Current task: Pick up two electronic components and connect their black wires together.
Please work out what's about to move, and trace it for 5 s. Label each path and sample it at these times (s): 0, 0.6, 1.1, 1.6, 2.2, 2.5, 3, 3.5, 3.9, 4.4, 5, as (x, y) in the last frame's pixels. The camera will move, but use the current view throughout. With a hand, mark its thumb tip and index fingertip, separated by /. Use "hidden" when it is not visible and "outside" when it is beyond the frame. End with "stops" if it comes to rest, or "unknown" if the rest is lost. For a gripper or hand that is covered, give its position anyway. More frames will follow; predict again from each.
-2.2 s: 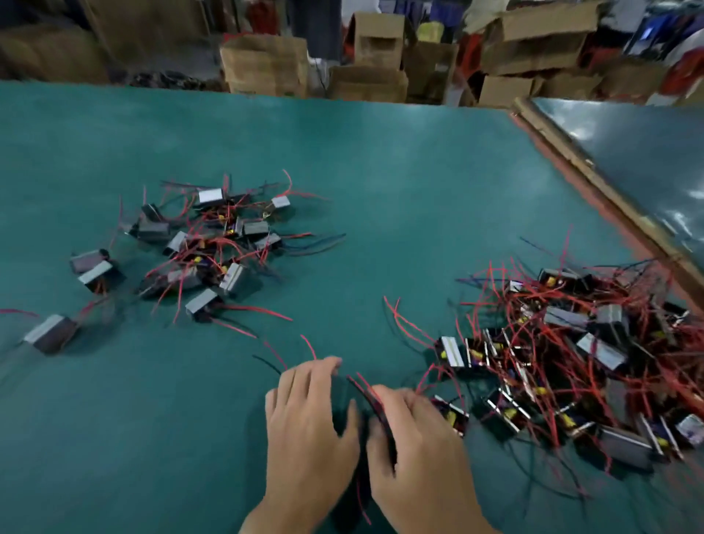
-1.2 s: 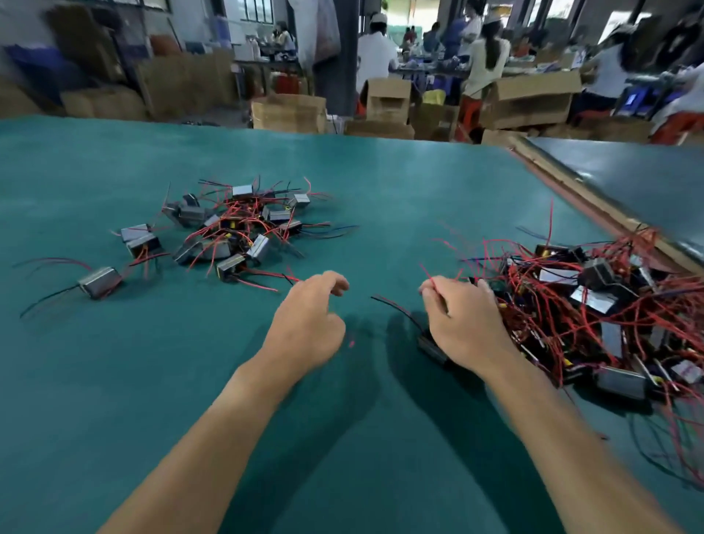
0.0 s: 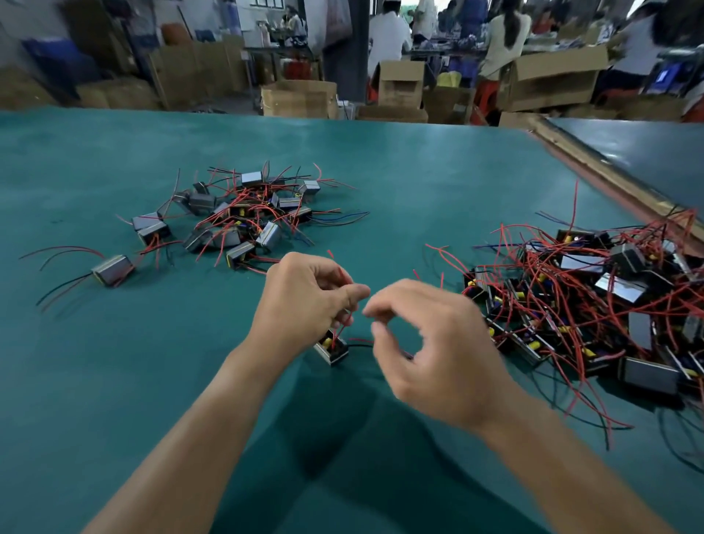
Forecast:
small black electronic module with red and black wires: (331, 348) (331, 353) (339, 343) (334, 319) (324, 331) (332, 342) (330, 344) (315, 352) (313, 351) (313, 353) (321, 376)
small black electronic module with red and black wires: hidden hidden (447, 368) (447, 373) (444, 354) (449, 348) (449, 352) (423, 358) (423, 358) hidden hidden
left hand: (366, 287)/(354, 300) (353, 287)/(355, 303) (312, 242)/(302, 274) (310, 282)/(312, 263) (334, 277)/(347, 293) (357, 293)/(367, 304) (343, 285)/(360, 289) (354, 296)/(362, 301) (353, 303)/(361, 301) (351, 314)/(360, 306) (349, 321)/(362, 322)
right hand: (379, 321)/(370, 317) (388, 321)/(386, 322) (434, 297)/(443, 279) (417, 311)/(419, 306) (421, 294)/(414, 298) (437, 283)/(429, 283) (447, 284)/(442, 273) (374, 365)/(372, 354) (416, 369)/(389, 371) (418, 373)/(411, 377) (406, 310)/(413, 326)

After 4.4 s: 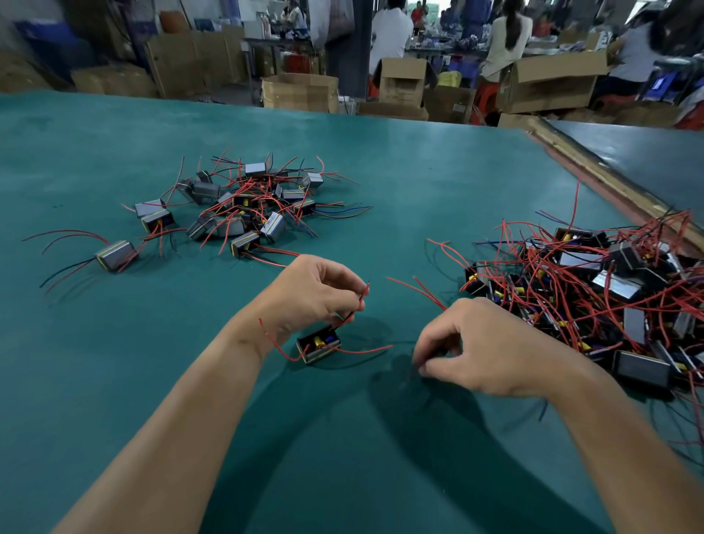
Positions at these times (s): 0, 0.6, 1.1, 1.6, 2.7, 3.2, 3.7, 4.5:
small black electronic module with red and black wires: (318, 345) (327, 367) (326, 368) (326, 367) (344, 356) (358, 353) stops
left hand: (356, 307)/(365, 300) (354, 314)/(368, 315) (383, 335)/(371, 314) (384, 323)/(370, 316) (385, 305)/(390, 301) (397, 299)/(401, 298) (399, 290)/(396, 296) (396, 286)/(395, 294)
right hand: (421, 365)/(414, 369) (411, 305)/(416, 320) (411, 307)/(420, 318) (418, 297)/(422, 296) (402, 310)/(414, 323) (399, 312)/(411, 326) (400, 306)/(406, 318) (399, 309)/(397, 325)

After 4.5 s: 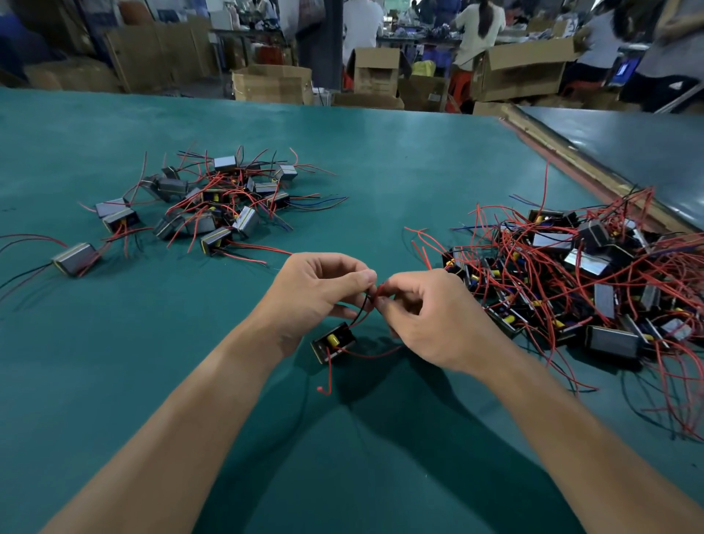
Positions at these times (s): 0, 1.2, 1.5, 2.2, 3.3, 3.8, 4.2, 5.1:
left hand: (373, 275)/(372, 283) (377, 284)/(375, 289) (374, 277)/(372, 283) (371, 264)/(375, 281) (383, 306)/(381, 302) (373, 302)/(379, 300) (386, 313)/(382, 307) (374, 297)/(379, 296)
right hand: (378, 299)/(377, 315) (376, 294)/(377, 304) (368, 324)/(386, 324) (381, 298)/(393, 320) (384, 308)/(394, 328) (382, 301)/(395, 321) (390, 305)/(395, 319) (384, 299)/(384, 317)

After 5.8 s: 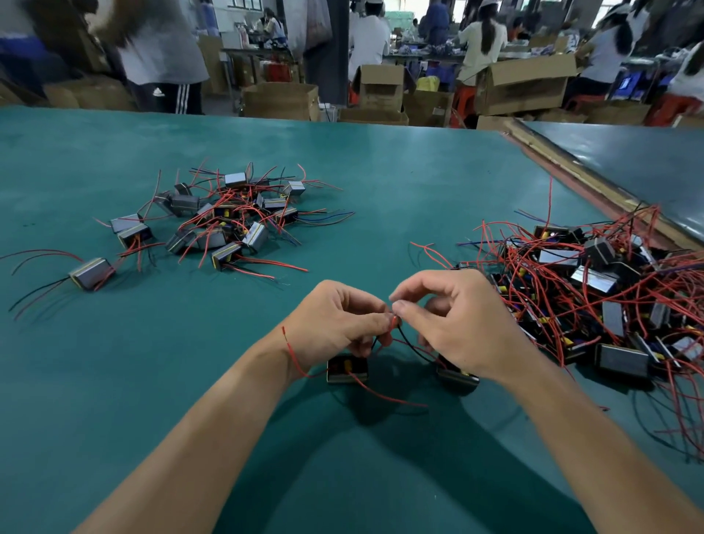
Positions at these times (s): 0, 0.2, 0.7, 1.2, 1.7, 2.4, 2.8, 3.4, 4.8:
small black electronic module with red and black wires: (456, 374) (457, 376) (462, 380) (462, 378) (465, 382) (462, 378) (458, 384) (467, 387) (462, 390)
left hand: (392, 321)/(395, 330) (393, 324)/(395, 333) (391, 322)/(393, 332) (388, 324)/(392, 336) (393, 321)/(390, 335) (390, 319)/(393, 330) (389, 317)/(391, 331) (401, 328)/(398, 337) (393, 339)/(399, 342)
right hand: (396, 305)/(395, 306) (394, 314)/(386, 315) (398, 314)/(411, 332) (399, 324)/(395, 325) (396, 314)/(400, 328) (398, 312)/(398, 313) (394, 315)/(390, 320) (400, 318)/(400, 321) (394, 335)/(389, 329)

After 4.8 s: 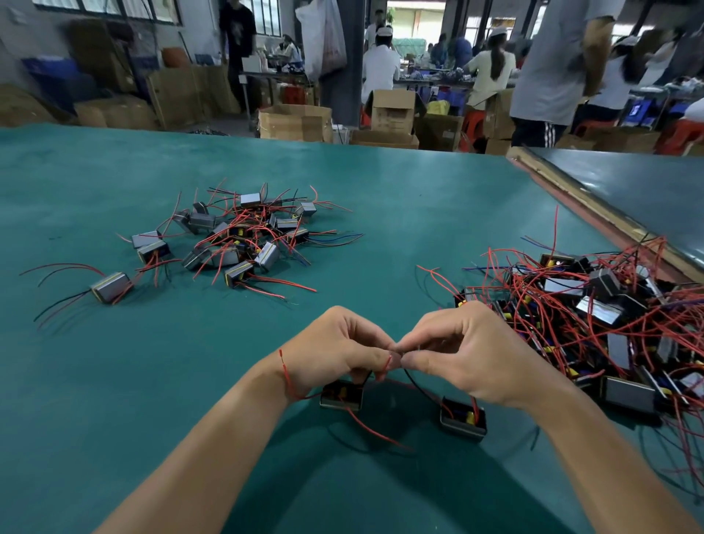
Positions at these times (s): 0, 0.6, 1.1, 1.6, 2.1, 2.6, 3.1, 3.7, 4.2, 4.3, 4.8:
small black electronic module with red and black wires: (463, 418) (469, 420) (466, 424) (466, 427) (470, 430) (463, 428) (471, 429) (447, 415) stops
left hand: (396, 364)/(402, 367) (399, 354)/(405, 361) (403, 353)/(397, 364) (400, 354)/(404, 360) (403, 353)/(405, 362) (399, 350)/(395, 363) (405, 353)/(402, 366) (390, 329)/(389, 338) (393, 372)/(390, 369) (389, 364)/(386, 365) (394, 355)/(388, 365)
right hand: (397, 360)/(392, 354) (395, 339)/(410, 358) (401, 348)/(396, 349) (410, 354)/(419, 372) (408, 349)/(424, 368) (398, 349)/(400, 354) (404, 335)/(416, 355) (404, 353)/(408, 363) (422, 324)/(421, 336) (423, 331)/(417, 342) (426, 341)/(413, 319)

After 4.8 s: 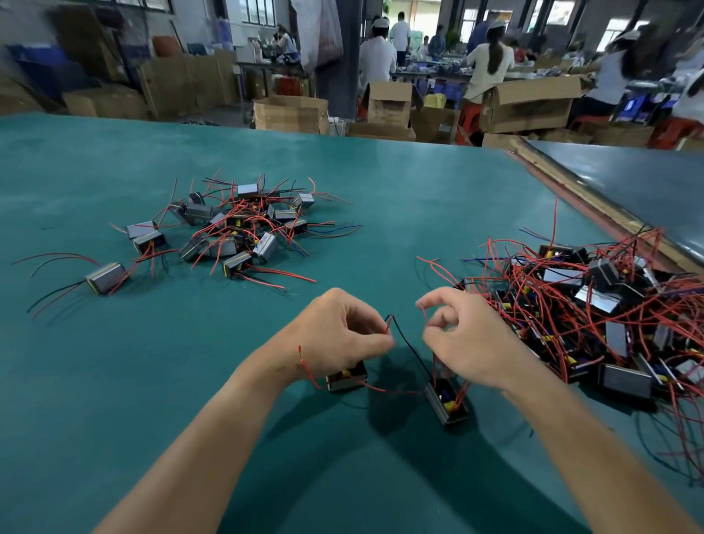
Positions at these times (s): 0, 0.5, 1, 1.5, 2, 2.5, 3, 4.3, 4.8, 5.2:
small black electronic module with red and black wires: (347, 378) (345, 375) (345, 375) (353, 378) (353, 378) (353, 379) (359, 380) (354, 392) (356, 385) (356, 383)
small black electronic module with red and black wires: (447, 401) (440, 400) (439, 399) (441, 404) (443, 405) (444, 404) (447, 404) (451, 410) (458, 412) (460, 412)
left hand: (395, 343)/(389, 353) (387, 312)/(394, 317) (392, 328)/(393, 325) (402, 331)/(399, 328) (409, 334)/(403, 334) (412, 339)/(417, 336) (415, 329)/(418, 331) (394, 345)/(404, 348) (402, 339)/(405, 347) (410, 339)/(412, 344)
right hand: (426, 329)/(413, 308) (412, 315)/(407, 320) (410, 310)/(407, 317) (403, 317)/(394, 317) (403, 316)/(399, 318) (405, 311)/(398, 315) (408, 314)/(398, 312) (396, 334)/(407, 344) (400, 329)/(408, 337) (408, 327)/(413, 336)

